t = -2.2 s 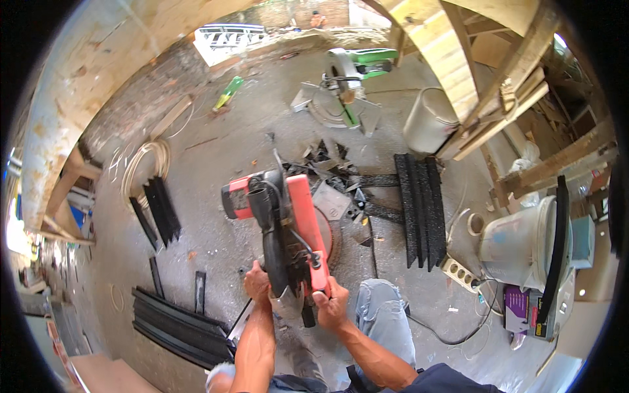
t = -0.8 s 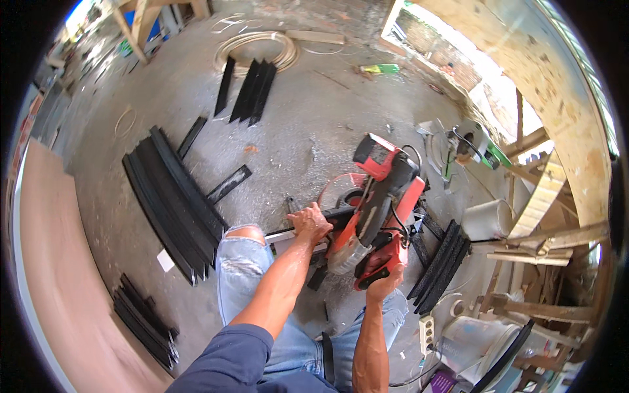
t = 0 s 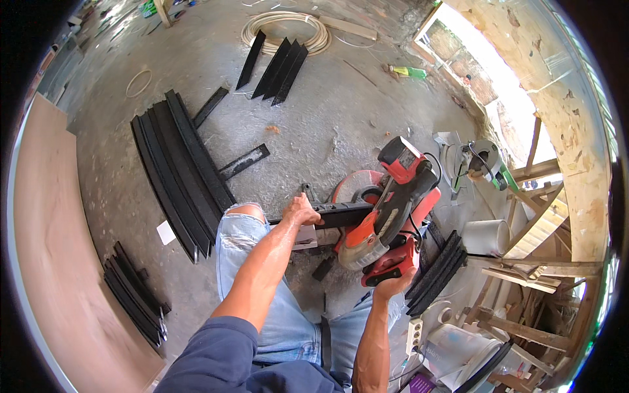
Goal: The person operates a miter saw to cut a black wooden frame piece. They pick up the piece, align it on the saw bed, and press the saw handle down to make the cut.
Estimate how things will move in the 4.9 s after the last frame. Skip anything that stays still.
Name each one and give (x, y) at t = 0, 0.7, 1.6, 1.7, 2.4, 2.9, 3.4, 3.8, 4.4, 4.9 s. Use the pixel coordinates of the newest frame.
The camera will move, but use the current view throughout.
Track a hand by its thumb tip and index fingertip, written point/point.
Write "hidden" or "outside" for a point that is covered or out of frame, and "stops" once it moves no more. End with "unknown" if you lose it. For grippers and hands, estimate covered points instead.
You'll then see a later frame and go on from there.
red miter saw: (391, 216) (388, 213) (388, 207) (391, 205) (409, 196) (412, 191) (410, 204) stops
black frame piece: (336, 214) (316, 200) (345, 167) (348, 164) (393, 184) (436, 244) (425, 287) (422, 299) (414, 333) (412, 335)
left hand: (320, 222)/(302, 200) (301, 210)/(294, 203) (340, 183)/(342, 176) (342, 184)/(345, 177) (380, 208)/(386, 196) (404, 270)/(394, 266) (395, 298)/(395, 297) (389, 305)/(392, 304) (379, 324)/(381, 313) (377, 328)/(379, 317)
right hand: (417, 271)/(402, 259) (408, 267)/(397, 250) (412, 259)/(389, 254) (418, 253)/(395, 249) (465, 190)/(450, 196) (469, 187)/(456, 190) (486, 317)/(483, 302) (467, 339)/(472, 331) (462, 343)/(462, 338) (459, 342)/(461, 337)

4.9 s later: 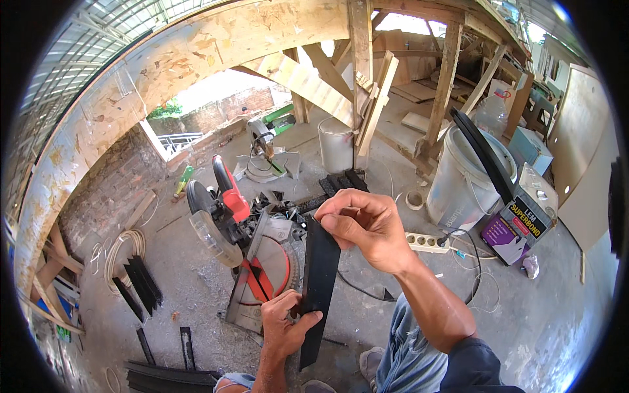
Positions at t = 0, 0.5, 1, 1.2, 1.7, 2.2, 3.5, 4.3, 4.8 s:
black frame piece: (319, 282) (319, 287) (316, 289) (316, 291) (314, 295) (317, 292) (319, 288) (318, 290) (309, 286)
right hand: (325, 222)/(320, 219) (330, 230)/(318, 221) (315, 252)/(312, 238) (309, 258)/(308, 240) (301, 266)/(304, 245) (309, 258)/(307, 240) (330, 218)/(316, 230) (322, 218)/(315, 232) (322, 218)/(314, 233)

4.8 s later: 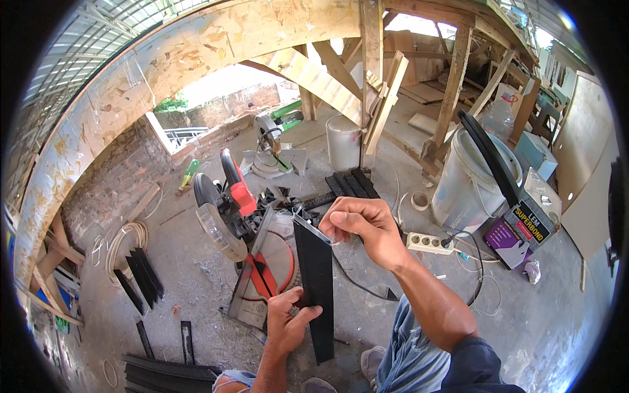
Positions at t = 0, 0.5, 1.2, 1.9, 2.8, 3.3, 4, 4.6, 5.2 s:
black frame piece: (316, 282) (306, 280) (224, 273) (331, 176) (495, 158) stops
black frame piece: (367, 186) (367, 186) (367, 186) (367, 186) (367, 186) (367, 186) (367, 186) (367, 186) (319, 195)
left hand: (316, 310)/(313, 299) (308, 307)/(312, 294) (229, 276)/(230, 275) (238, 271)/(247, 259) (252, 269)/(261, 262) (255, 269)/(264, 262) (301, 282)/(272, 264) (303, 305)/(281, 292) (297, 294)/(279, 283)
right hand: (334, 214)/(325, 229) (325, 223)/(316, 232) (293, 305)/(285, 263) (387, 223)/(390, 187) (495, 155)/(506, 159) (494, 151)/(505, 155) (409, 230)/(414, 224) (379, 254)/(386, 240) (390, 183)/(398, 182)

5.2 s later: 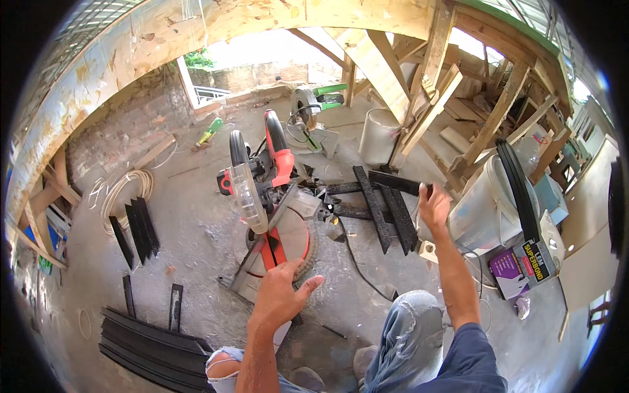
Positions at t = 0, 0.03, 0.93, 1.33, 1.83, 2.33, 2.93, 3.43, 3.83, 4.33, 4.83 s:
black frame piece: (398, 184) (399, 181) (333, 249) (274, 311) (256, 332) (251, 328) (264, 328) (270, 336) (285, 338) (256, 318) (199, 285)
left hand: (320, 280)/(299, 265) (318, 278)/(298, 264) (334, 290)/(310, 257) (298, 329)/(277, 286) (263, 300)/(242, 276) (217, 273)/(218, 271) (222, 273)/(223, 273) (221, 271)/(226, 271) (224, 270)/(234, 286) (214, 273)/(249, 254) (171, 280)/(210, 255)
right hand: (422, 187)/(429, 188) (425, 181)/(432, 183) (353, 209)/(374, 215) (300, 286)/(321, 274) (280, 336)/(291, 310) (274, 323)/(277, 309) (277, 329)/(284, 315) (276, 339)/(281, 322) (313, 349)/(323, 320) (314, 370)/(297, 372) (303, 342)/(280, 328)

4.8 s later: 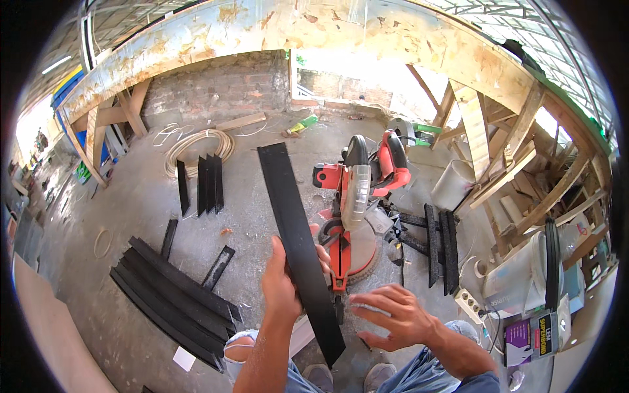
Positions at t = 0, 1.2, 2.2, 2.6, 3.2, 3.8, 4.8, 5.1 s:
black frame piece: (298, 251) (379, 282) (368, 282) (367, 280) (353, 278) (260, 237) (271, 231) (268, 233)
left hand: (269, 237)/(314, 229) (353, 271)/(387, 285) (349, 267)/(378, 280) (344, 263)/(377, 280) (339, 258)/(366, 270) (226, 232)/(262, 212) (239, 235)/(288, 230) (234, 229)/(283, 226)
right hand: (365, 331)/(355, 312) (436, 211)/(433, 162) (407, 266)/(398, 227) (440, 231)/(445, 211) (350, 297)/(355, 228) (364, 381)/(345, 356) (332, 334)/(329, 274) (371, 311)/(387, 306)

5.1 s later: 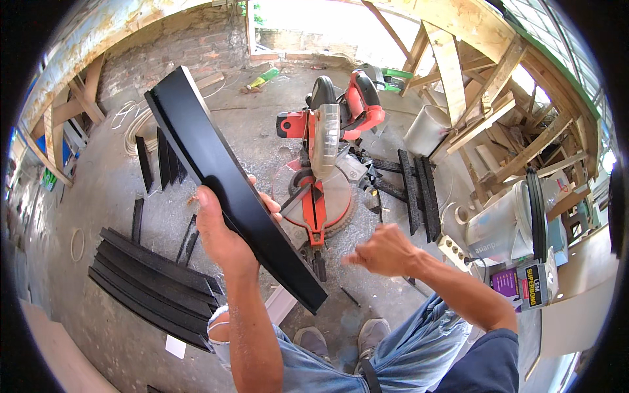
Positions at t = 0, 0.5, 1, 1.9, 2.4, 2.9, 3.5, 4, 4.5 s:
black frame piece: (231, 189) (247, 187) (220, 191) (209, 208) (216, 185) (168, 243) (162, 264) (270, 235) (301, 224)
small black offcut: (316, 194) (316, 194) (316, 194) (316, 194) (316, 194) (316, 194) (335, 188) hidden hidden
left hand: (190, 190)/(248, 178) (214, 188)/(261, 179) (194, 189)/(240, 187) (165, 192)/(198, 185) (196, 173)/(211, 172) (120, 230)/(138, 217) (152, 261)/(155, 246) (266, 242)/(260, 234) (296, 227)/(290, 222)
right hand: (358, 265)/(375, 259) (280, 244)/(295, 187) (322, 251)/(323, 192) (429, 215)/(432, 225) (404, 300)/(416, 298) (338, 268)/(341, 256) (327, 199)/(331, 190) (375, 152)/(378, 153) (313, 226)/(308, 228)

